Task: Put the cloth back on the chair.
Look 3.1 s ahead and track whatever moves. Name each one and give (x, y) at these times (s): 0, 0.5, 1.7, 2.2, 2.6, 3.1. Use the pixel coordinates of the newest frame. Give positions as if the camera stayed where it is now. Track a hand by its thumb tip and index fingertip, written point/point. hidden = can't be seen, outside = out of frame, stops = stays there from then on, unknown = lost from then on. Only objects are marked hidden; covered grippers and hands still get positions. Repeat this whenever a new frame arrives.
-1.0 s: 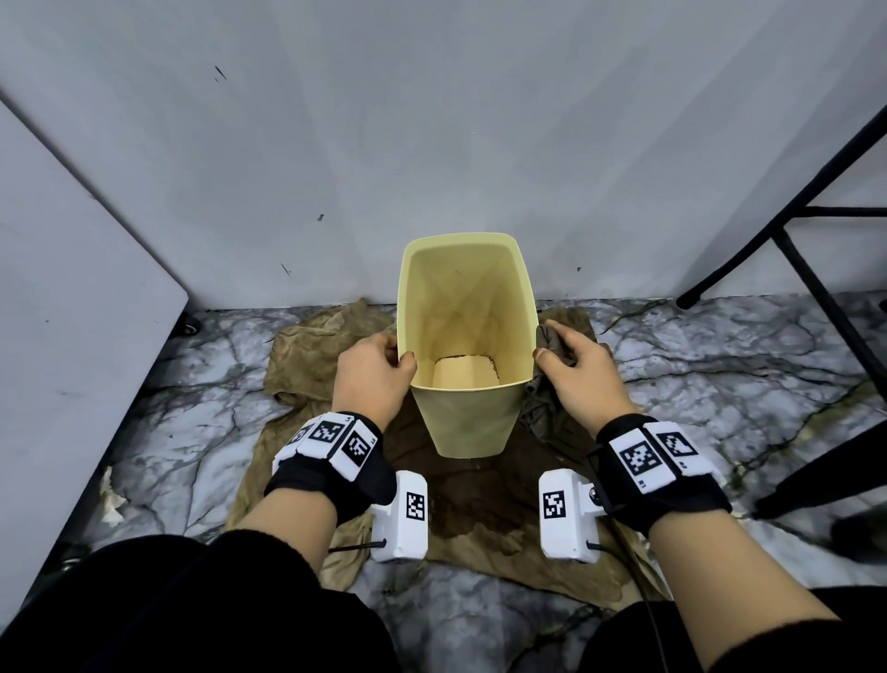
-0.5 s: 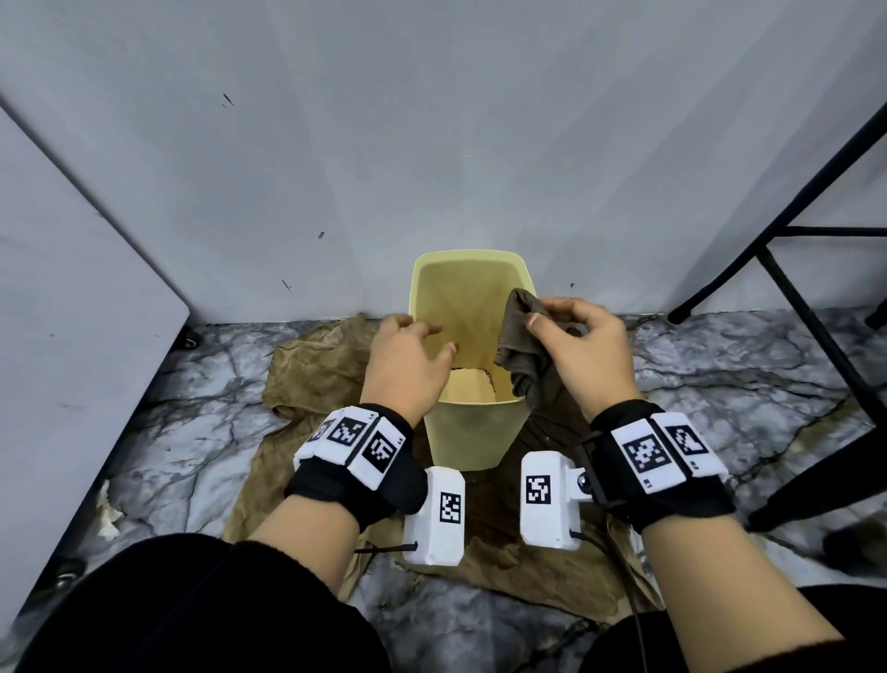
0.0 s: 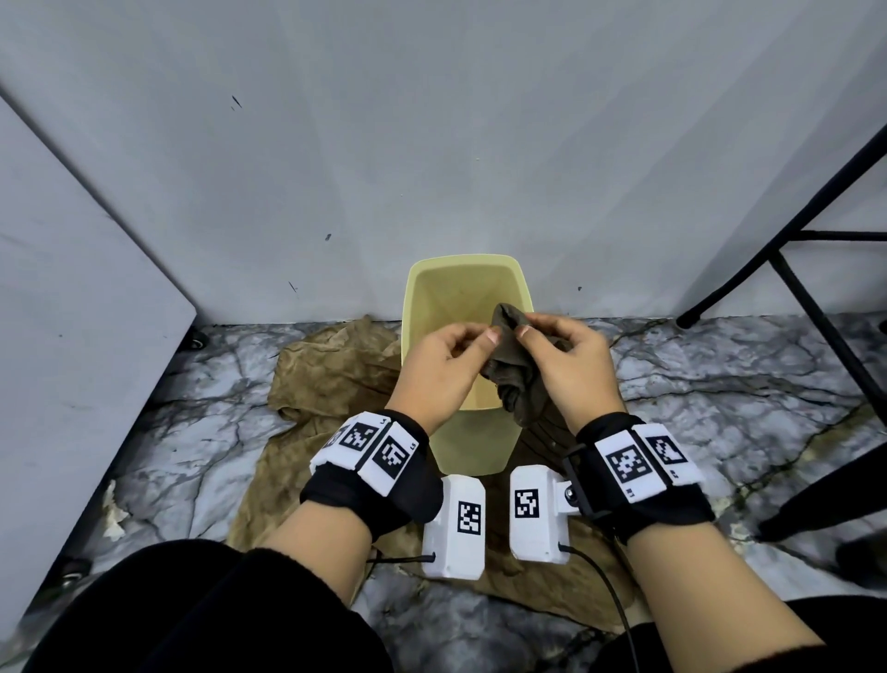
dark gray-brown cloth: (513, 364) (508, 351) (571, 135) hidden hidden hidden
left hand: (493, 334)/(500, 334) (481, 336)/(487, 317) (497, 105)/(510, 106) unknown
right hand: (512, 321)/(510, 314) (532, 337)/(524, 303) (648, 127)/(629, 130) unknown

